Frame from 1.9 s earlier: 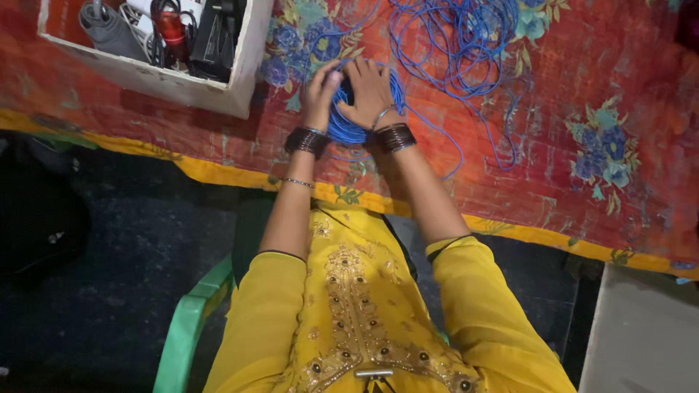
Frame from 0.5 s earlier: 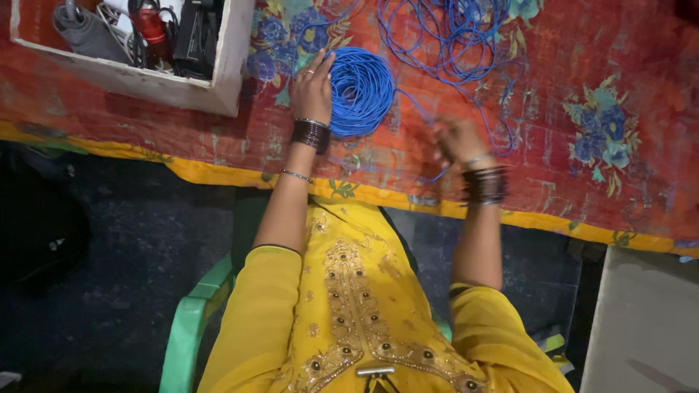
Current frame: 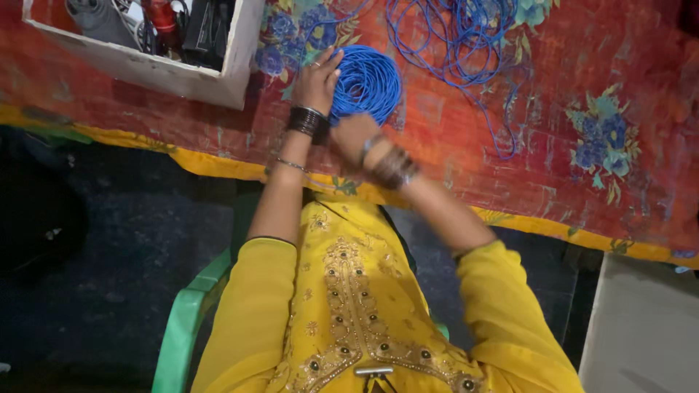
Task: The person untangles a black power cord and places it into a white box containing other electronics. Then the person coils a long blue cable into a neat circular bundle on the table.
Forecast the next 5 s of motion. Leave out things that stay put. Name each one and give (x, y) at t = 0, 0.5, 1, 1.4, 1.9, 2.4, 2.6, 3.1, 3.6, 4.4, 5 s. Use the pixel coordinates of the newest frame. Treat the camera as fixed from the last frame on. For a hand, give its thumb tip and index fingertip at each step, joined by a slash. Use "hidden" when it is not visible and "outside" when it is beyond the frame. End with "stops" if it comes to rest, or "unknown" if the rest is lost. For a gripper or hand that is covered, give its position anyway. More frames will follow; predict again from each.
long blue cable: (360, 87) (359, 89) (353, 88) (351, 91) (348, 87) (341, 85) (340, 87) (345, 87) (345, 89) (353, 88) (353, 86)
left hand: (337, 72)/(341, 50) (336, 73)/(341, 56) (353, 160)/(344, 151) (294, 109)/(284, 103) (280, 38)/(264, 8) (251, 166)/(249, 154) (251, 164)/(246, 155) (247, 92)/(262, 95) (319, 76)/(281, 17) (374, 71)/(349, 28) (345, 71)/(345, 44)
right hand: (347, 152)/(347, 145) (333, 111)/(339, 114) (332, 100)/(326, 87) (335, 95)/(326, 86) (328, 96)/(327, 87) (321, 95)/(307, 60) (325, 97)/(306, 65) (323, 94)/(308, 77) (317, 109)/(309, 75) (377, 50)/(370, 34) (361, 59)/(365, 39)

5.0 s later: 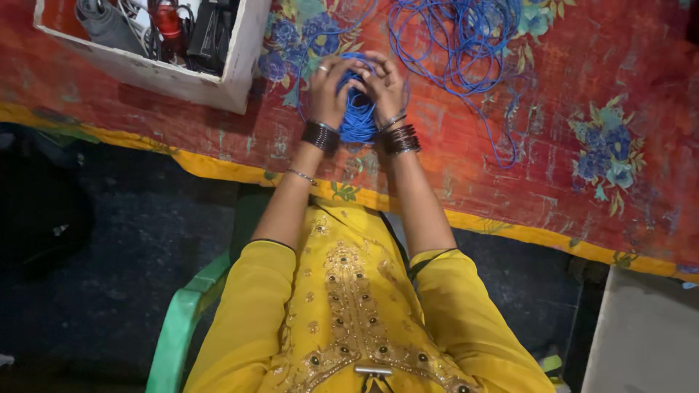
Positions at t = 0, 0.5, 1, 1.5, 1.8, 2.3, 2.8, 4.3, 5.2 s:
left hand: (349, 83)/(350, 57) (328, 79)/(331, 61) (328, 82)/(339, 72) (391, 92)/(364, 58) (393, 94)/(365, 58) (389, 106)/(359, 57) (392, 103)/(361, 56) (364, 76)/(359, 56) (351, 96)/(353, 33)
right hand: (366, 72)/(370, 53) (384, 83)/(375, 74) (394, 84)/(387, 73) (396, 86)/(392, 71) (397, 98)/(393, 83) (340, 41)/(327, 26) (414, 59)/(419, 58) (363, 121)/(403, 107) (373, 97)/(372, 74)

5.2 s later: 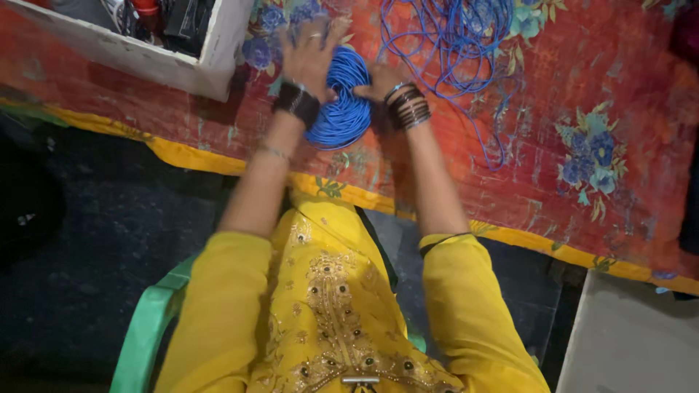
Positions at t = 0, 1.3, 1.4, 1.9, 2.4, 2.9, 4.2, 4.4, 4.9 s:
long blue cable: (334, 96) (323, 118) (324, 116) (327, 114) (327, 112) (323, 116) (322, 111) (325, 114) (324, 99)
left hand: (333, 90)/(335, 24) (319, 110)/(330, 60) (321, 108)/(326, 63) (322, 107)/(319, 65) (316, 105)/(290, 68) (311, 105)/(332, 47) (320, 120)/(285, 53) (325, 110)/(331, 54) (318, 93)/(288, 59)
right hand: (357, 91)/(357, 67) (334, 112)/(333, 71) (331, 109)/(331, 70) (349, 104)/(366, 95) (326, 125)/(374, 91) (332, 119)/(342, 70) (342, 111)/(347, 71) (341, 105)/(335, 66) (365, 111)/(369, 107)

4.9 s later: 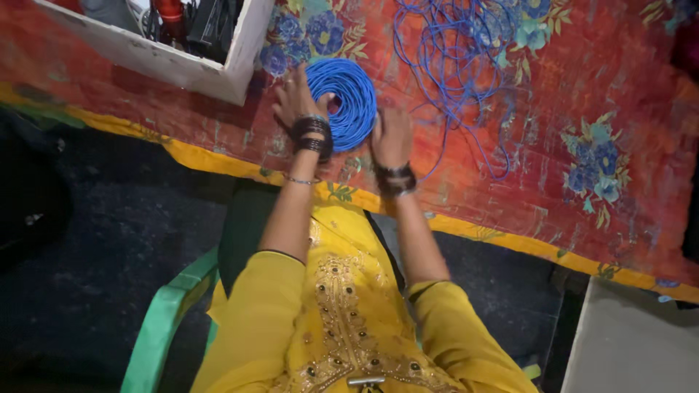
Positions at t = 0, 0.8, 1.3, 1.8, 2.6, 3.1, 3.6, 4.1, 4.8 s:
left hand: (329, 98)/(301, 65) (335, 123)/(295, 66) (336, 106)/(327, 65) (336, 105)/(312, 73) (331, 108)/(309, 73) (331, 105)/(307, 70) (334, 106)/(309, 73) (333, 106)/(308, 72) (329, 98)/(299, 68)
right hand: (376, 117)/(380, 113) (358, 108)/(357, 72) (369, 115)/(383, 90) (466, 127)/(506, 109) (520, 27)/(544, 5) (393, 71)/(394, 41) (451, 47)/(457, 30) (388, 48)/(387, 32) (380, 140)/(389, 126)

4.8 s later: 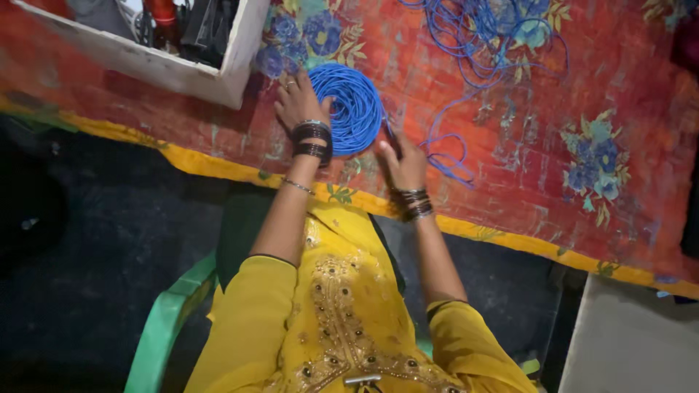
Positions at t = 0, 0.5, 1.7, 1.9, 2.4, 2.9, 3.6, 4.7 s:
long blue cable: (339, 109) (335, 107) (351, 102) (347, 94) (346, 99) (349, 99) (348, 102) (366, 102)
left hand: (330, 100)/(298, 71) (326, 102)/(289, 79) (340, 90)/(324, 58) (334, 86)/(311, 67) (329, 97)/(340, 48) (341, 100)/(331, 52) (342, 111)/(327, 59) (362, 97)/(367, 49)
right hand: (381, 142)/(390, 128) (338, 117)/(390, 106) (371, 94)/(380, 71) (386, 107)/(391, 94) (388, 56)/(390, 62) (389, 86)/(390, 83) (364, 118)/(397, 102) (418, 84)/(444, 58)

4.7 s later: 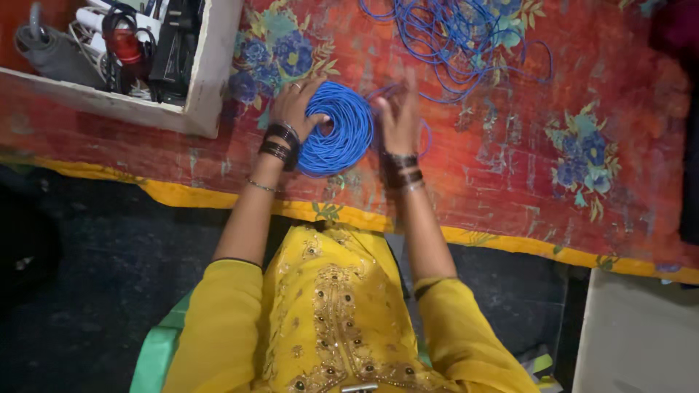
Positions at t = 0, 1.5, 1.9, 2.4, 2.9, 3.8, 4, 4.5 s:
left hand: (326, 121)/(324, 74) (334, 103)/(330, 79) (360, 130)/(329, 80) (360, 128)/(330, 81) (358, 126)/(329, 81) stops
right hand: (379, 104)/(404, 76) (371, 121)/(369, 100) (411, 67)/(417, 60) (419, 105)/(429, 93) (381, 25)/(381, 16) unknown

